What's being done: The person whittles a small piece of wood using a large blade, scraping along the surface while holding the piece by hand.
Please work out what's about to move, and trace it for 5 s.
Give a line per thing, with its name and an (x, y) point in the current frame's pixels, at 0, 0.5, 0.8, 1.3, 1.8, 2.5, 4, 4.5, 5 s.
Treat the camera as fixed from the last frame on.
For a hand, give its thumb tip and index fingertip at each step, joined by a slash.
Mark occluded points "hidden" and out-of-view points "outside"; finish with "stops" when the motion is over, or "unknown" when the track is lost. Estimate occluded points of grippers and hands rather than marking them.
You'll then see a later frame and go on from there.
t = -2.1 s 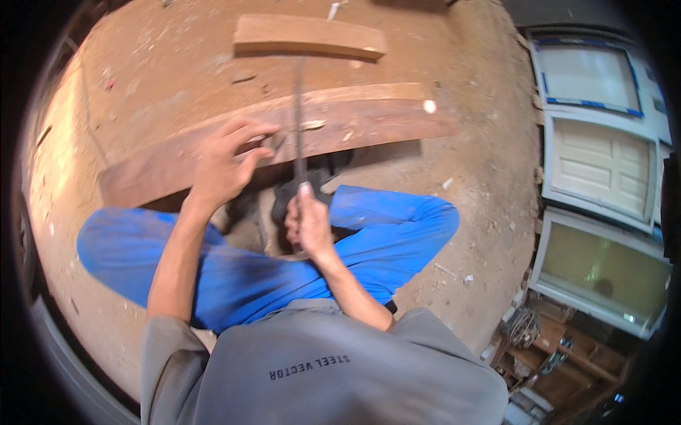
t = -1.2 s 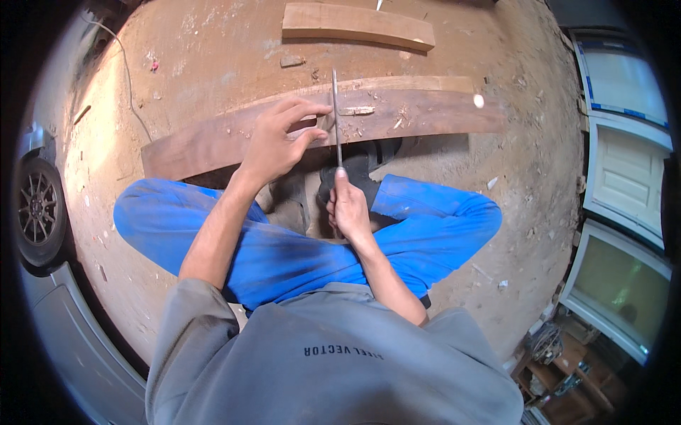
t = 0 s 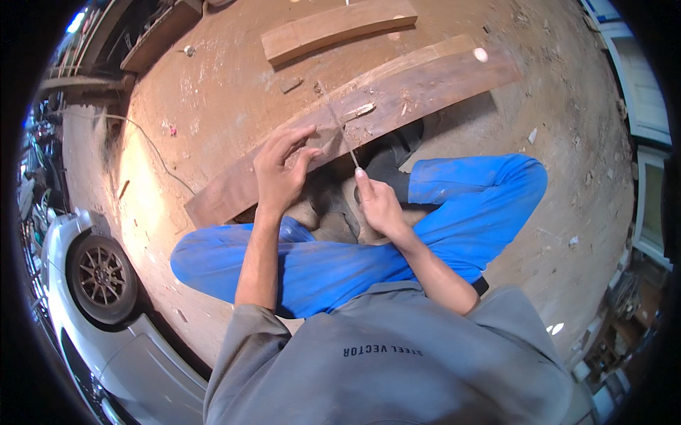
machete with wooden handle: (347, 143) (354, 142) (342, 140) (346, 141) (349, 138) (347, 151) (338, 143) (344, 126) (344, 137)
dark wood workpiece: (328, 140) (325, 144) (317, 127) (324, 142) (321, 145) (323, 143) (337, 147) (329, 143) (333, 149)
left hand: (317, 149)/(315, 128) (311, 142)/(307, 135) (307, 137)/(300, 133) (311, 140)/(307, 133) (314, 143)/(309, 139) (314, 141)/(305, 143) (322, 157)/(319, 155) (322, 145)/(320, 138) (323, 145)/(322, 140)
right hand: (363, 171)/(368, 198) (368, 168)/(366, 197) (364, 171)/(361, 196) (366, 173)/(361, 200) (368, 173)/(367, 202) (359, 182)/(359, 204) (357, 177)/(356, 202) (366, 178)/(364, 210) (358, 177)/(357, 207)

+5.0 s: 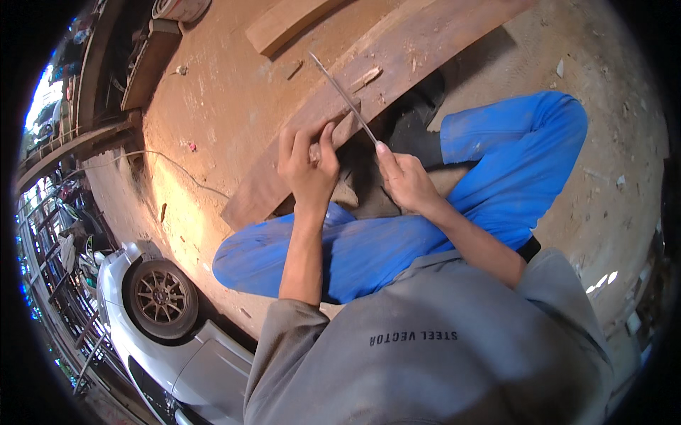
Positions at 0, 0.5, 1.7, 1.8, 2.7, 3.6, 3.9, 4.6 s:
machete with wooden handle: (354, 110) (363, 88) (343, 106) (363, 104) (367, 94) (345, 101) (369, 66) (392, 111)
dark wood workpiece: (343, 127) (347, 115) (344, 119) (338, 123) (340, 119) (338, 123) (346, 114) (350, 116)
left hand: (332, 126)/(328, 121) (335, 132)/(334, 126) (329, 123)/(326, 119) (323, 124)/(319, 121) (305, 116)/(306, 111) (342, 122)/(334, 117) (345, 124)/(340, 118) (367, 135)/(349, 128)
right hand: (380, 149)/(388, 180) (385, 140)/(390, 171) (384, 145)/(390, 174) (387, 144)/(392, 172) (385, 135)/(401, 159) (381, 136)/(375, 161) (398, 120)/(387, 144) (431, 151)/(421, 170)

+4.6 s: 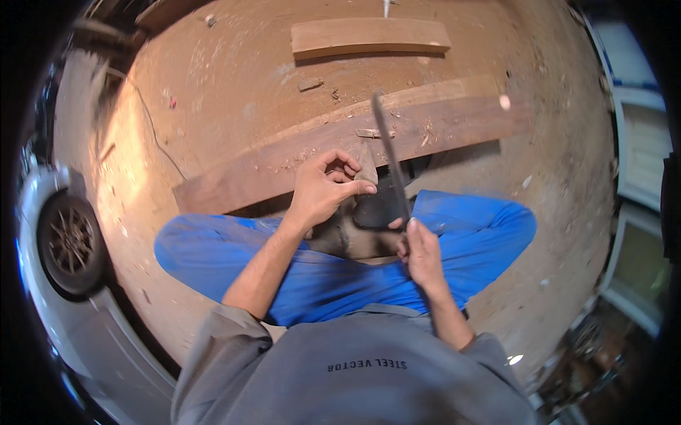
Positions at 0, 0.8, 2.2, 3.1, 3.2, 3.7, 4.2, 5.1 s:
machete with wooden handle: (395, 172) (385, 173) (377, 164) (384, 135) (368, 168) (375, 144) (378, 149) (377, 140)
dark wood workpiece: (365, 161) (355, 158) (357, 158) (353, 157) (355, 159) (354, 157) (354, 157) (347, 158)
pale narrow wood offcut: (372, 134) (392, 123) (362, 73) stops
left hand: (373, 184)/(358, 171) (356, 167)/(353, 154) (354, 163)/(341, 160) (343, 163)/(325, 165) (349, 159)/(328, 165) (348, 136)/(336, 147) (345, 132)/(332, 147) (335, 133)/(326, 151)
right hand: (415, 219)/(396, 229) (408, 213)/(400, 217) (391, 203)/(385, 204) (393, 192)/(386, 209) (381, 199)/(377, 216) (389, 192)/(378, 217) (390, 198)/(375, 216) (387, 190)/(368, 211)

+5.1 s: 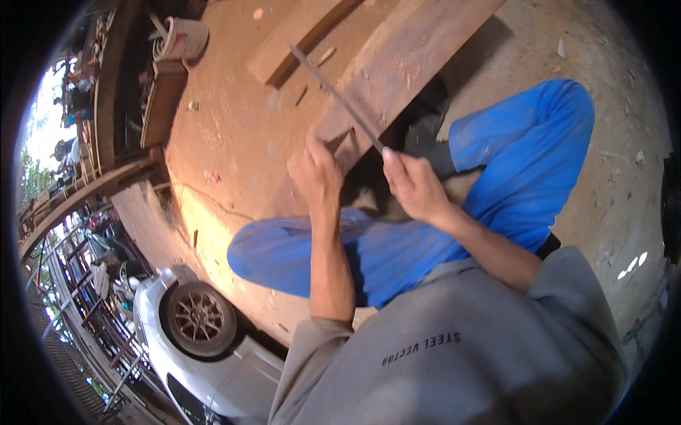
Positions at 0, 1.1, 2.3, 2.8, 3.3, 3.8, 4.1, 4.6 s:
machete with wooden handle: (353, 115) (357, 134) (345, 120) (362, 131) (350, 108) (352, 122) (355, 121) (346, 130)
dark wood workpiece: (343, 146) (345, 143) (345, 144) (347, 142) (341, 141) (323, 136) (336, 139) (338, 132)
left hand: (313, 136)/(323, 152) (315, 132)/(322, 147) (325, 133)/(330, 150) (334, 138)/(332, 157) (323, 144)/(314, 150) (326, 150)/(311, 148) (324, 148)/(311, 143) (325, 137)/(316, 134)
right hand: (389, 155)/(393, 180) (385, 165)/(391, 181) (386, 160)/(394, 177) (390, 157)/(403, 179) (391, 148)/(399, 173) (395, 156)/(410, 177) (396, 159)/(407, 180) (381, 159)/(392, 179)

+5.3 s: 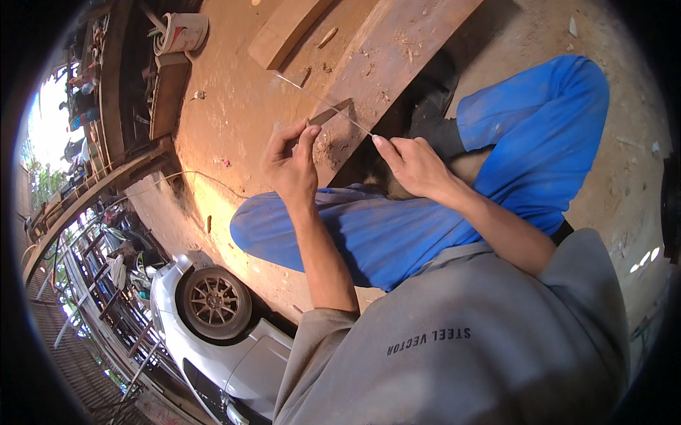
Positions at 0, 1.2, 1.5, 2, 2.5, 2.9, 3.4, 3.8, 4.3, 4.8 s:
machete with wooden handle: (343, 115) (356, 111) (348, 110) (341, 113) (326, 109) (365, 113) (341, 115) (347, 105) (359, 106) (356, 89)
left hand: (314, 126)/(307, 123) (315, 121)/(308, 118) (313, 124)/(305, 121) (309, 124)/(306, 121) (309, 131)/(307, 131) (303, 126)/(301, 131) (304, 121)/(302, 127) (301, 119)/(301, 129) (305, 117)/(304, 128) (297, 112)/(300, 121)
right hand: (377, 139)/(393, 156) (383, 135)/(400, 150) (380, 141)/(397, 159) (378, 143)/(391, 160) (370, 148)/(381, 166) (378, 137)/(392, 156) (377, 147)/(391, 163) (381, 140)/(395, 155) (383, 134)/(397, 149) (394, 125)/(410, 142)

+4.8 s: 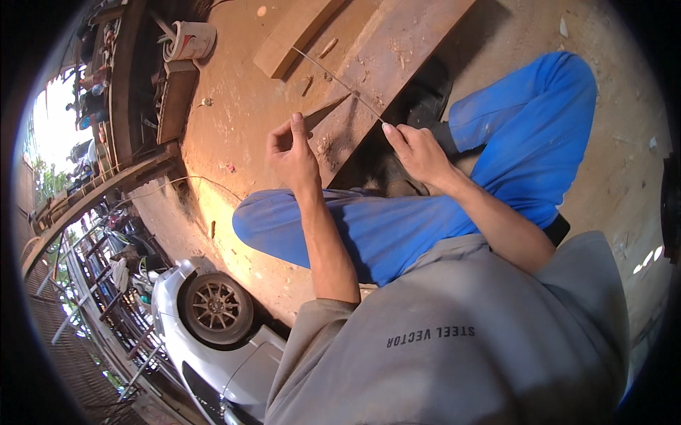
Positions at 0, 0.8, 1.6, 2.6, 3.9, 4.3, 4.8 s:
machete with wooden handle: (353, 95) (408, 88) (411, 126) (361, 134) (311, 86) (356, 105) (331, 109)
dark wood workpiece: (323, 114) (352, 84) (336, 90) (319, 101) stops
left hand: (299, 115)/(301, 124) (341, 91)/(329, 86) (322, 86)/(309, 82) (292, 83)/(295, 105) (297, 92)/(304, 100) stops
right hand: (388, 127)/(404, 144) (419, 119)/(429, 131) (406, 155)/(405, 163) (363, 165)/(364, 179) (346, 135)/(349, 160) (377, 141)/(386, 166) (360, 143)/(373, 169)

